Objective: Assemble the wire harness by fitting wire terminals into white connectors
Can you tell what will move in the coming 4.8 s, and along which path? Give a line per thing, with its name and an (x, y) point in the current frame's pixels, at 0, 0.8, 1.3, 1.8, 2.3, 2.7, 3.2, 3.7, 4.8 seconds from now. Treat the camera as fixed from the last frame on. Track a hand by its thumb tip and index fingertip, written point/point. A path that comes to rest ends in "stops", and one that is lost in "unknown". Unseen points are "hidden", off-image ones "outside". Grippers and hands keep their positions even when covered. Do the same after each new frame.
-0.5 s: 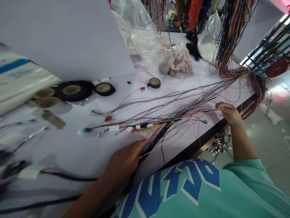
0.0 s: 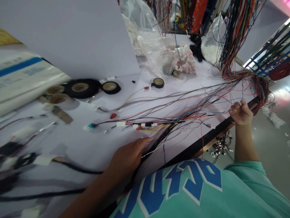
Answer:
wire harness with black sleeves: (171, 125) (173, 129) (173, 130) (174, 130) (173, 129) (173, 129) (172, 130) (171, 131) (173, 133)
left hand: (140, 146)/(150, 141) (139, 146)/(150, 139) (139, 146)/(149, 140) (140, 147)/(149, 140) (141, 146)/(150, 140) (140, 146)/(150, 140) (140, 147)/(151, 140) (141, 147)/(153, 139) (146, 143)/(153, 137)
right hand: (241, 105)/(240, 103) (260, 108)/(260, 107) (233, 133)/(229, 130) (246, 141)/(240, 144) (254, 125)/(251, 131) (207, 110)/(207, 113) (212, 107)/(214, 107) (209, 116)/(209, 113) (265, 102)/(267, 112)

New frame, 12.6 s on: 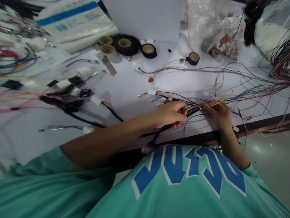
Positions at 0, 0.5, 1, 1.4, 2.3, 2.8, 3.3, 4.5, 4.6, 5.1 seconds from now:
yellow wires with metal terminals: (216, 104) (213, 102) (208, 102) (214, 103) (216, 101) (215, 101) (212, 101) (211, 96) stops
left hand: (186, 117)/(186, 116) (202, 108)/(200, 109) (200, 107)/(199, 109) (199, 107)/(199, 109) (199, 108)/(200, 109) (202, 107)/(199, 109) (200, 110)/(200, 112) (203, 109)/(200, 109) (203, 107)/(200, 107) (206, 105)/(202, 104)
right hand: (205, 107)/(208, 106) (205, 107)/(207, 106) (203, 109)/(202, 106) (204, 107)/(205, 106) (212, 113)/(211, 111) (212, 113)/(213, 110) (205, 110)/(207, 108) (208, 110)/(212, 109) (208, 110)/(212, 109) (199, 111)/(202, 110)

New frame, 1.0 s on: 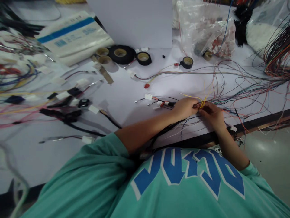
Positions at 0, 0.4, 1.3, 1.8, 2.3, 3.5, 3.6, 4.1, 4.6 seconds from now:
yellow wires with metal terminals: (203, 104) (208, 104) (212, 103) (213, 104) (209, 104) (207, 100) stops
left hand: (197, 108)/(196, 111) (195, 109)/(196, 111) (196, 109)/(197, 111) (198, 109)/(196, 111) (197, 112)/(197, 113) (199, 111)/(196, 111) (199, 108)/(196, 109) (202, 107)/(198, 106) (201, 96)/(196, 98)
right hand: (199, 111)/(199, 108) (201, 109)/(201, 107) (209, 114)/(207, 112) (209, 114)/(210, 111) (202, 112)/(203, 110) (204, 111)/(208, 110) (205, 111)/(209, 110) (195, 113)/(199, 112) (202, 106)/(204, 108)

